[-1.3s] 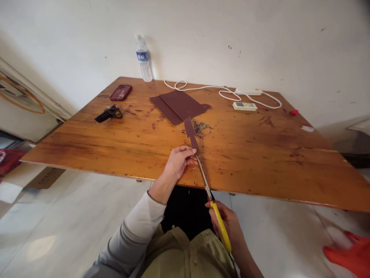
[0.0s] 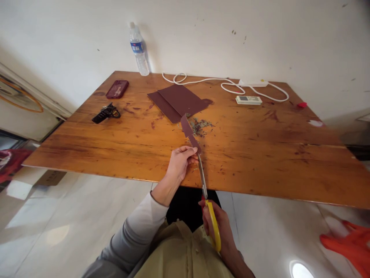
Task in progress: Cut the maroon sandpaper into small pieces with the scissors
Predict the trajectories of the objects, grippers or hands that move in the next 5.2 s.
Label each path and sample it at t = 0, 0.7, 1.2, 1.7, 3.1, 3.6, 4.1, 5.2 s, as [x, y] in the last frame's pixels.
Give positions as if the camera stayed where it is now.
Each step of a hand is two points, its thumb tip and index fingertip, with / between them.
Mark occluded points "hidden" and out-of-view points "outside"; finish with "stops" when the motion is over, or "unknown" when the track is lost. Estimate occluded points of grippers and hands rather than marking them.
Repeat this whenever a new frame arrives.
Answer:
scissors with yellow and red handles: [206, 198] [208, 200] [214, 199] [215, 197] [212, 197] [210, 196] [209, 196] [215, 196]
right hand: [202, 205]/[197, 207] [205, 208]/[199, 208] [210, 206]/[207, 206] [209, 206]/[208, 205] [209, 204]/[205, 205] [205, 203]/[203, 206] [205, 203]/[202, 207] [211, 204]/[209, 205]

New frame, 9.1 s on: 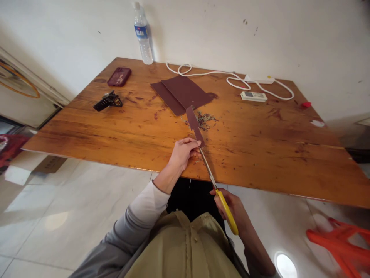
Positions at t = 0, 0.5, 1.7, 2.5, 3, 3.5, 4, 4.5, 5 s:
scissors with yellow and red handles: [216, 188] [217, 187] [211, 191] [212, 194] [210, 189] [210, 187] [211, 187] stops
narrow maroon sandpaper strip: [195, 125] [195, 126] [193, 125] [193, 123] [197, 123] [196, 126] [199, 128] [200, 130] [200, 131]
right hand: [211, 196]/[210, 196] [212, 196]/[213, 199] [210, 199]/[203, 200] [212, 200]/[203, 203] [211, 196]/[201, 199] [209, 196]/[201, 195] [210, 195]/[201, 193] [212, 195]/[203, 195] [213, 194]/[204, 194]

